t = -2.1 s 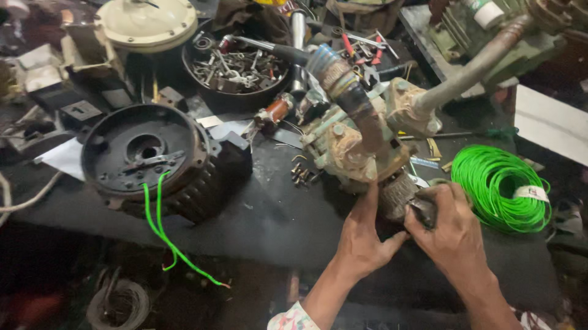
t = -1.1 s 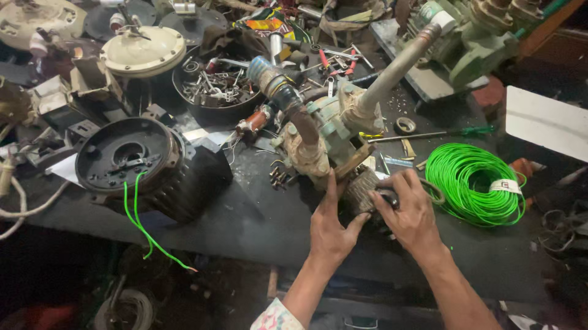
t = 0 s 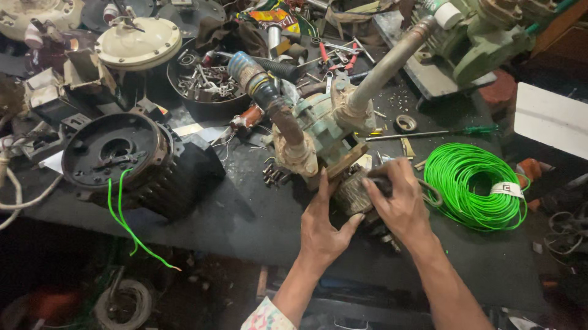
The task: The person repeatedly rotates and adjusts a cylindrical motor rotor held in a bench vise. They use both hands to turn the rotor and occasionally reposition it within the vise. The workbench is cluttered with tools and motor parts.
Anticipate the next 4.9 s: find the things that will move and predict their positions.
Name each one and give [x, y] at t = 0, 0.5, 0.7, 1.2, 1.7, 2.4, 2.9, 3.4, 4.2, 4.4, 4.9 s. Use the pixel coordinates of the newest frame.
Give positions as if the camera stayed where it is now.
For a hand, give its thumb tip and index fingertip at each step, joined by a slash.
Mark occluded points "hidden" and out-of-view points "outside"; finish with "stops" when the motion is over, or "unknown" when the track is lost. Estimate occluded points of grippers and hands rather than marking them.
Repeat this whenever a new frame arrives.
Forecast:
cylindrical metal motor rotor: [355, 194] [354, 193] [357, 191] [367, 196] [374, 201] [366, 191] [371, 193] [360, 191] stops
folded piece of dark sandpaper: [380, 185] [376, 179] [397, 176] [431, 211] [434, 212] [431, 211] [433, 210] [385, 195] [385, 187] [377, 181] [381, 193]
left hand: [362, 217]/[322, 168] [361, 215]/[320, 165] [362, 214]/[320, 165] [368, 223]/[343, 182] [360, 216]/[396, 187] [369, 183]/[367, 178] [373, 233]/[346, 186] [366, 215]/[330, 170] [364, 216]/[328, 175] [363, 218]/[334, 174] [357, 219]/[334, 178]
right hand: [367, 186]/[377, 180] [363, 174]/[371, 165] [383, 170]/[391, 162] [417, 207]/[427, 200] [416, 207]/[429, 199] [415, 206]/[427, 198] [417, 202]/[430, 192] [370, 193]/[383, 178] [369, 189]/[380, 175] stops

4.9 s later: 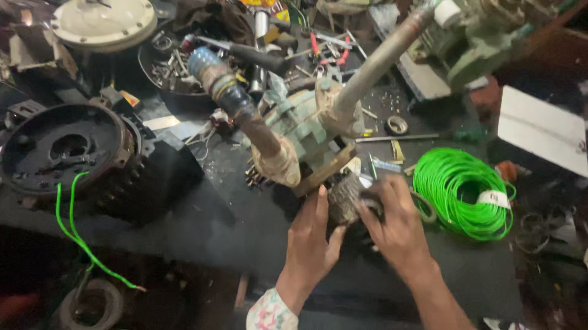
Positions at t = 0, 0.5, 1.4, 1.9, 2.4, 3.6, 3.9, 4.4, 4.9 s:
folded piece of dark sandpaper: [370, 203] [367, 188] [384, 210] [384, 206] [393, 205] [387, 194] [384, 205] [375, 210] [375, 217]
right hand: [355, 197]/[365, 182] [355, 196]/[366, 182] [368, 213]/[378, 198] [368, 202]/[379, 189] [375, 200]/[386, 188] [373, 199]/[377, 187] [370, 207]/[378, 191] [362, 213]/[373, 197] [363, 217]/[376, 202]

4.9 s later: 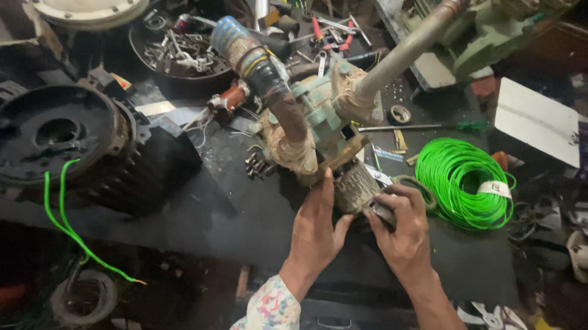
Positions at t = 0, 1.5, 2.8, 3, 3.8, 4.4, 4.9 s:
folded piece of dark sandpaper: [382, 213] [368, 210] [364, 210] [365, 216] [355, 201] [357, 206] [362, 197]
right hand: [370, 213]/[384, 198] [355, 214]/[367, 201] [354, 212]/[365, 198] [351, 207]/[363, 195] [347, 207]/[358, 193] [349, 207]/[361, 193] [358, 205]/[367, 188]

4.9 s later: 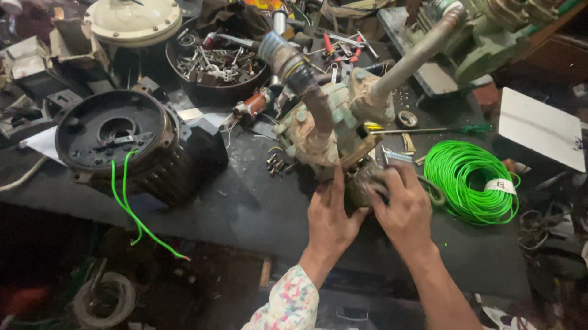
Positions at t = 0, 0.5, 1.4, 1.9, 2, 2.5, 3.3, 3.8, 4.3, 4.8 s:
cylindrical metal motor rotor: [362, 184] [364, 184] [365, 186] [367, 186] [367, 188] [368, 183] [371, 187] [375, 183] [372, 180] [368, 181]
folded piece of dark sandpaper: [375, 186] [388, 186] [390, 189] [393, 208] [390, 209] [382, 207] [395, 197] [395, 193] [393, 190] [384, 180]
left hand: [367, 213]/[337, 162] [367, 212]/[335, 163] [367, 212]/[335, 163] [367, 213]/[334, 163] [368, 213]/[335, 164] [365, 211]/[340, 162] [381, 204]/[352, 162] [377, 205]/[351, 159] stops
right hand: [371, 193]/[378, 178] [372, 183]/[384, 169] [371, 183]/[382, 171] [379, 206]/[392, 193] [377, 206]/[391, 194] [370, 201]/[383, 188] [382, 195]/[392, 180] [383, 192]/[392, 176] [383, 191]/[387, 180] [379, 197]/[377, 184]

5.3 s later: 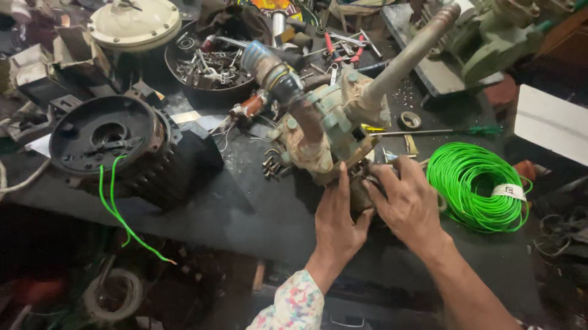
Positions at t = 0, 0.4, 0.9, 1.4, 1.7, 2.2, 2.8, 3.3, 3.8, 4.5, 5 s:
folded piece of dark sandpaper: [375, 182] [382, 169] [380, 183] [381, 187] [381, 188] [382, 185] [382, 185] [384, 184] [385, 183] [384, 193] [371, 186]

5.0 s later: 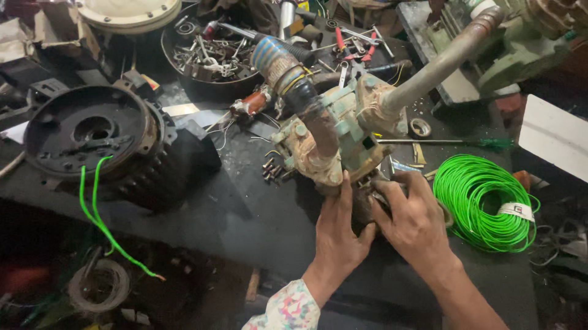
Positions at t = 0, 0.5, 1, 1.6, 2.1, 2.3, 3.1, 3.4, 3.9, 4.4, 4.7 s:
cylindrical metal motor rotor: [369, 198] [374, 194] [369, 202] [369, 203] [372, 194] [367, 201] [375, 201] [377, 203] [412, 232] [373, 198] [370, 195]
folded piece of dark sandpaper: [381, 202] [387, 218] [370, 207] [369, 210] [376, 222] [363, 208] [447, 254] [439, 254] [449, 257] [445, 259] [441, 258]
left hand: [374, 223]/[344, 173] [375, 222]/[345, 173] [367, 217]/[346, 175] [366, 226]/[345, 181] [366, 226]/[346, 178] [359, 225]/[344, 181] [360, 226]/[353, 194] [363, 234]/[353, 190] [379, 223]/[413, 197] [364, 225]/[346, 191] [366, 203]/[357, 171]
right hand: [374, 206]/[381, 187] [377, 216]/[383, 197] [366, 214]/[372, 199] [364, 217]/[370, 198] [369, 224]/[375, 196] [362, 221]/[365, 195] [430, 249]/[454, 236] [425, 250]/[449, 235] [432, 253]/[456, 237] [429, 253]/[449, 241] [427, 252]/[449, 239]

